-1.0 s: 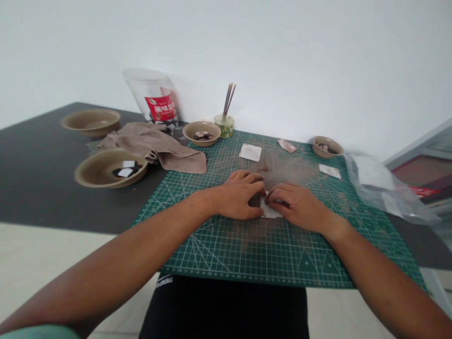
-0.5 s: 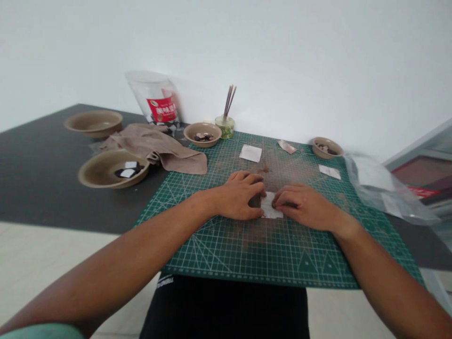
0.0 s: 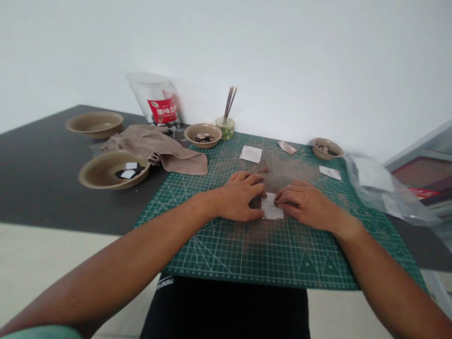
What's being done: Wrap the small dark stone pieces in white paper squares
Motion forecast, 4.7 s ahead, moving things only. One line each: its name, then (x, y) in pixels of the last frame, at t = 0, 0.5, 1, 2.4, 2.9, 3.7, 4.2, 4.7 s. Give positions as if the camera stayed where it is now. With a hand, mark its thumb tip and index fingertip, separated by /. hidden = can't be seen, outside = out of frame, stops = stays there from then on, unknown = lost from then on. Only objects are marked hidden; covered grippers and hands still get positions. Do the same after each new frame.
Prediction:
right hand: (279, 205)/(277, 208) (273, 210)/(272, 212) (273, 205)/(271, 207) (274, 212)/(272, 216) (271, 209)/(269, 211) (273, 211)/(271, 213) (272, 206)/(270, 208) (275, 203)/(273, 204)

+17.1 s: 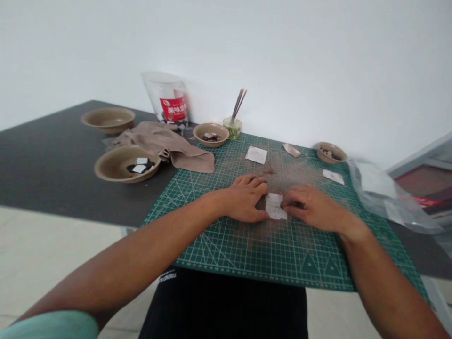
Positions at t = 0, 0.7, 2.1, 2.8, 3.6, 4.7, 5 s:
right hand: (282, 209)/(281, 211) (278, 203)/(275, 205) (282, 210)/(282, 214) (279, 200)/(277, 202) (282, 201)/(281, 204) (277, 204)/(275, 207) (277, 208)/(276, 212)

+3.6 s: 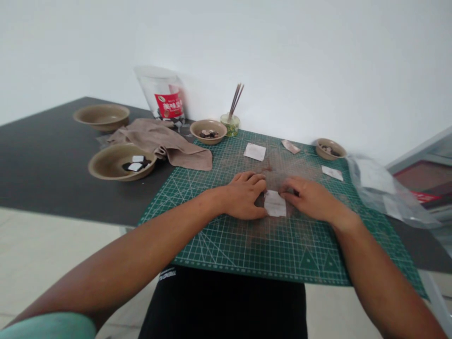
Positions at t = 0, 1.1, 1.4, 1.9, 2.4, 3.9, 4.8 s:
right hand: (282, 199)/(281, 201) (277, 202)/(275, 205) (277, 206)/(276, 210) (282, 201)/(280, 203) (281, 208)/(280, 211) (277, 208)/(278, 212) (279, 201)/(277, 204)

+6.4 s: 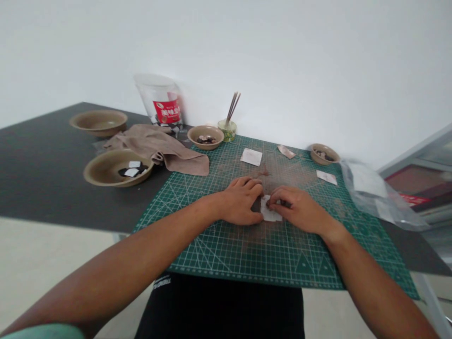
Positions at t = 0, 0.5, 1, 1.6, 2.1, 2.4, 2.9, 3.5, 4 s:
smudged white paper square: (270, 209) (273, 210) (273, 210) (273, 210) (273, 209) (273, 209) (274, 209) (276, 203) (277, 195)
left hand: (264, 218)/(265, 198) (281, 196)/(283, 187) (280, 195)/(287, 189) (268, 162)/(261, 172) (266, 163)/(262, 172) (265, 178)/(264, 183) (263, 203)/(260, 201) (266, 192)/(264, 193) (252, 166)/(256, 167)
right hand: (273, 209)/(273, 210) (285, 187)/(284, 189) (285, 189)/(282, 186) (280, 207)/(279, 195) (277, 219)/(274, 202) (277, 218)/(274, 202) (278, 219)/(277, 208) (279, 210)/(275, 186) (281, 198)/(277, 199)

